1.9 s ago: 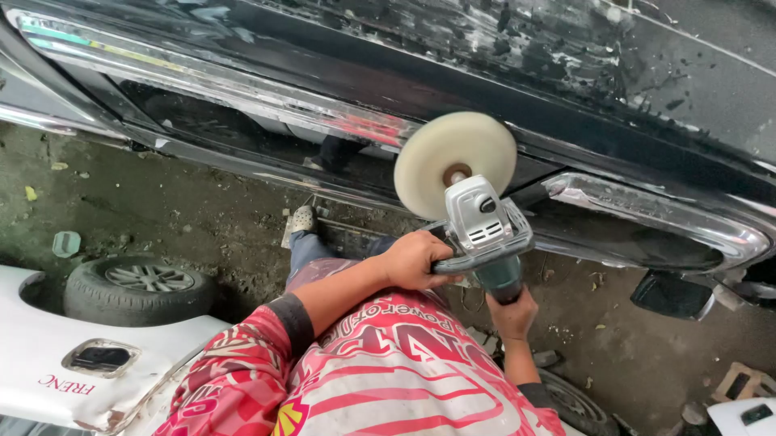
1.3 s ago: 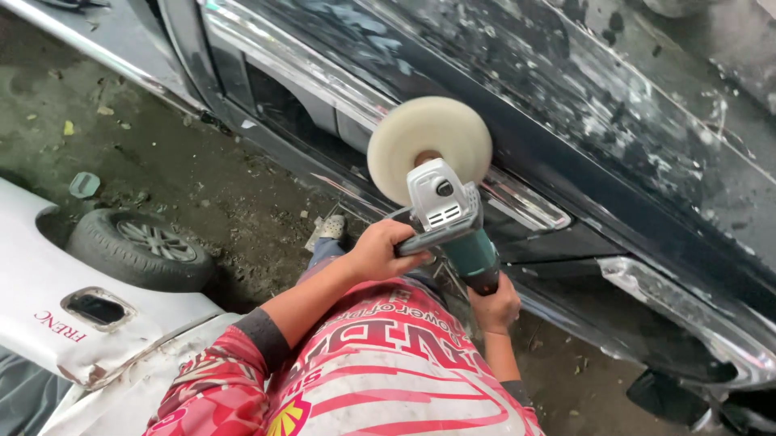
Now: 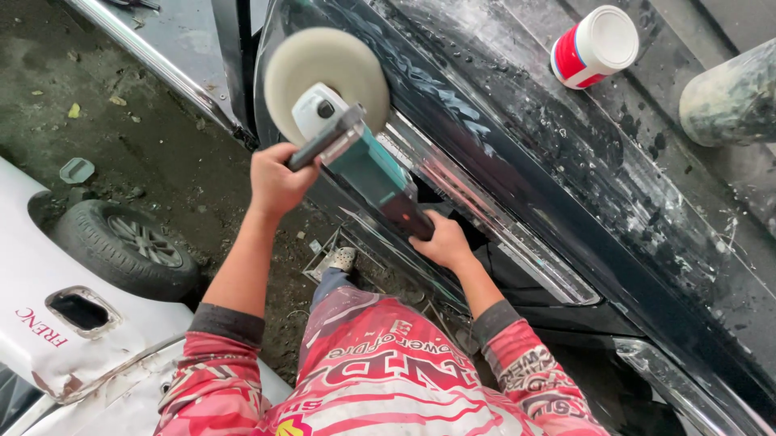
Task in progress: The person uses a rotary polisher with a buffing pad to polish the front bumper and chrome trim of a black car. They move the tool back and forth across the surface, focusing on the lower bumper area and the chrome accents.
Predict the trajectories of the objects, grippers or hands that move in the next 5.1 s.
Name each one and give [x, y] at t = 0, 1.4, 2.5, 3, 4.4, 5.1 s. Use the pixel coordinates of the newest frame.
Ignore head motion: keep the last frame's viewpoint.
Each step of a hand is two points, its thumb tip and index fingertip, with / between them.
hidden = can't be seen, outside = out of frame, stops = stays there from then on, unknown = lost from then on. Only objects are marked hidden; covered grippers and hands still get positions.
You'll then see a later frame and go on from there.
teal rotary polisher with buffing pad: [339, 133] [433, 201] [288, 26] [333, 38] [390, 149] [290, 0]
left hand: [316, 160]/[312, 162] [428, 229]/[415, 223] outside outside [393, 137]/[372, 128] outside
right hand: [409, 242]/[418, 217] [444, 314]/[454, 305] [346, 199]/[362, 178] [361, 223]/[373, 206] [388, 311]/[398, 291] [340, 189]/[349, 173]

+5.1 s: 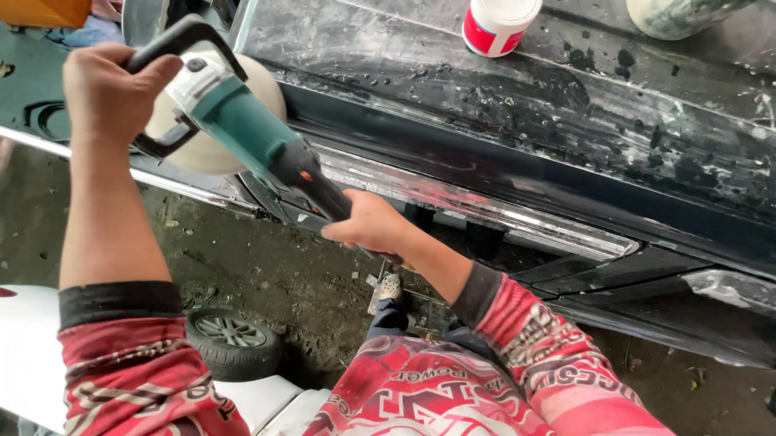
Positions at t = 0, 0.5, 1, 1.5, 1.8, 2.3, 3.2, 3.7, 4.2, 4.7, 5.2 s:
teal rotary polisher with buffing pad: [218, 102] [391, 156] [523, 213] [443, 216] [402, 206] [495, 232] [370, 214] [414, 240] [495, 273] [412, 235] [289, 190]
left hand: [169, 68]/[152, 76] [371, 131]/[355, 136] [565, 225]/[526, 221] [461, 256]/[434, 253] [412, 244]/[396, 242] [508, 288]/[483, 283] [367, 253]/[359, 246] [414, 279]/[406, 272] [497, 322]/[484, 307] [410, 277]/[402, 267] [275, 217]/[268, 216]
right hand: [327, 236]/[334, 216] [457, 301]/[461, 276] [558, 369]/[551, 356] [501, 305]/[490, 308] [475, 282]/[471, 287] [512, 330]/[524, 317] [445, 281]/[457, 263] [490, 302]/[500, 284] [538, 353]/[554, 343] [478, 299]/[494, 286] [383, 242]/[394, 217]

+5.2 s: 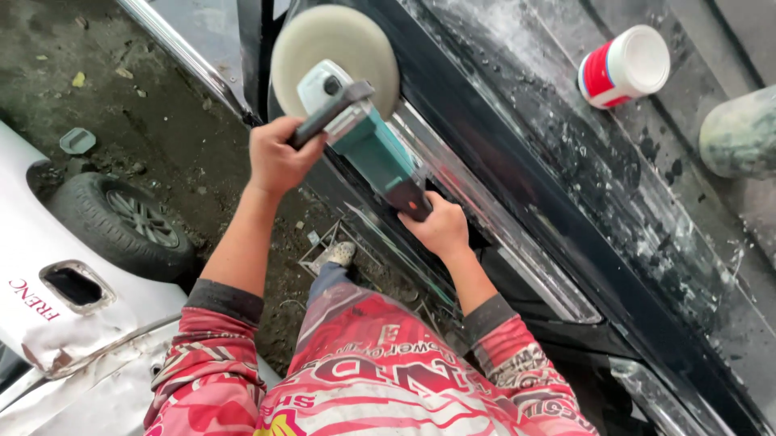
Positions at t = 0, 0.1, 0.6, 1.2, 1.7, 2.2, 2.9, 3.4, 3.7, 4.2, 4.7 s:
teal rotary polisher with buffing pad: [346, 115] [326, 99] [293, 41] [353, 74] [357, 81] [286, 52] [380, 162] [401, 174] [348, 115] [335, 100] [418, 196]
left hand: [322, 134]/[314, 128] [300, 113]/[290, 109] [258, 40]/[251, 53] [326, 91]/[320, 86] [330, 106]/[321, 104] [253, 55]/[238, 60] [371, 174]/[360, 171] [403, 187]/[380, 185] [349, 121]/[329, 126] [324, 95]/[307, 98] [425, 223]/[409, 216]
right hand: [400, 215]/[420, 198] [391, 197]/[411, 176] [370, 150]/[392, 125] [401, 193]/[422, 179] [405, 197]/[425, 182] [361, 166]/[384, 142] [411, 267]/[430, 254] [414, 288]/[432, 277] [386, 232]/[403, 220] [375, 216]/[391, 200] [422, 301]/[437, 292]

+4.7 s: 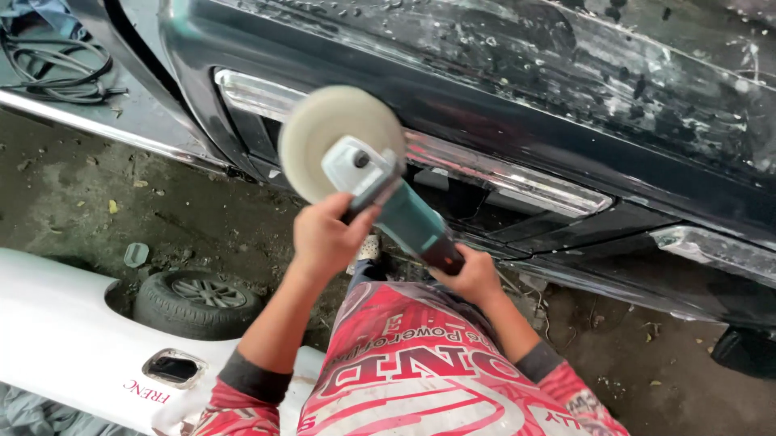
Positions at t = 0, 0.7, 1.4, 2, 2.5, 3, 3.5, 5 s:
teal rotary polisher with buffing pad: [370, 179] [366, 186] [253, 99] [437, 206] [376, 180] [302, 134] [425, 195] [148, 44]
left hand: [376, 210]/[360, 209] [373, 226]/[359, 216] [230, 123]/[222, 125] [456, 256]/[435, 246] [379, 219]/[373, 209] [285, 163]/[276, 160] [444, 243]/[422, 234] [53, 42]/[65, 78]
right hand: [432, 271]/[445, 255] [425, 260]/[438, 243] [367, 212]/[365, 166] [473, 299]/[485, 285] [440, 264]/[450, 242] [393, 221]/[397, 199] [454, 285]/[467, 271] [279, 185]/[293, 158]

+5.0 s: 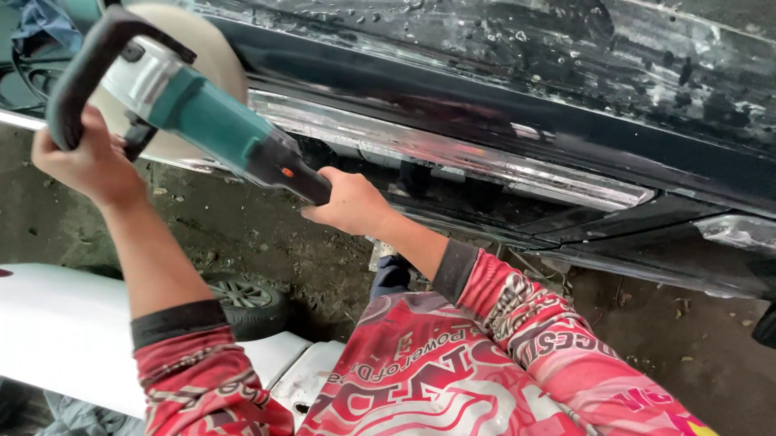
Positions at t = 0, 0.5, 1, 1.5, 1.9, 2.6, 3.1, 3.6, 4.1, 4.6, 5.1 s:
teal rotary polisher with buffing pad: [167, 92] [290, 99] [468, 126] [532, 152] [375, 117] [456, 135] [424, 160] [244, 131] [186, 135] [346, 172] [281, 165]
left hand: [81, 101]/[95, 133] [207, 95]/[207, 116] [423, 137]/[416, 137] [497, 170]/[490, 164] [291, 111]/[294, 125] [430, 162]/[418, 158] [395, 206]/[378, 202] [221, 178]/[210, 183] [169, 178]/[167, 189] [332, 231]/[316, 229] [266, 211]/[261, 216]
right hand: [305, 215]/[315, 184] [390, 247]/[395, 210] [512, 301]/[519, 263] [550, 322]/[558, 294] [455, 265]/[459, 222] [503, 292]/[515, 263] [480, 273]/[493, 260] [363, 210]/[366, 185] [324, 190]/[326, 163] [446, 237]/[450, 212] [392, 221]/[394, 195]

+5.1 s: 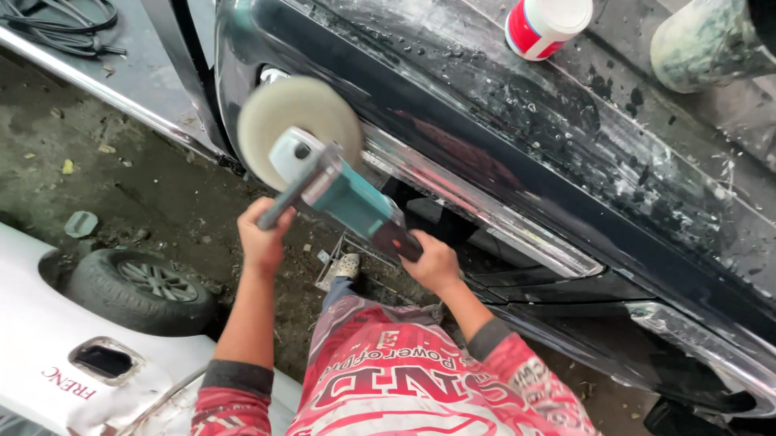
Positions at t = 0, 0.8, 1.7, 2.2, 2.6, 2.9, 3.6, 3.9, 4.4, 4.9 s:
teal rotary polisher with buffing pad: [320, 174] [285, 143] [368, 186] [295, 116] [381, 194] [431, 236] [469, 289] [423, 251] [393, 224] [460, 284]
left hand: [293, 212]/[286, 215] [252, 172]/[248, 171] [339, 207]/[332, 210] [246, 121]/[235, 133] [361, 229]/[346, 231] [420, 288]/[416, 281] [460, 343]/[456, 333] [408, 309]/[400, 305] [372, 275]/[367, 271] [457, 342]/[451, 338]
right hand: [402, 255]/[411, 232] [370, 244]/[377, 222] [419, 300]/[431, 276] [376, 239]/[382, 213] [435, 289]/[444, 267] [464, 318]/[477, 300] [474, 370]/[492, 358] [455, 330]/[469, 316] [439, 303]/[449, 281] [465, 367]/[482, 353]

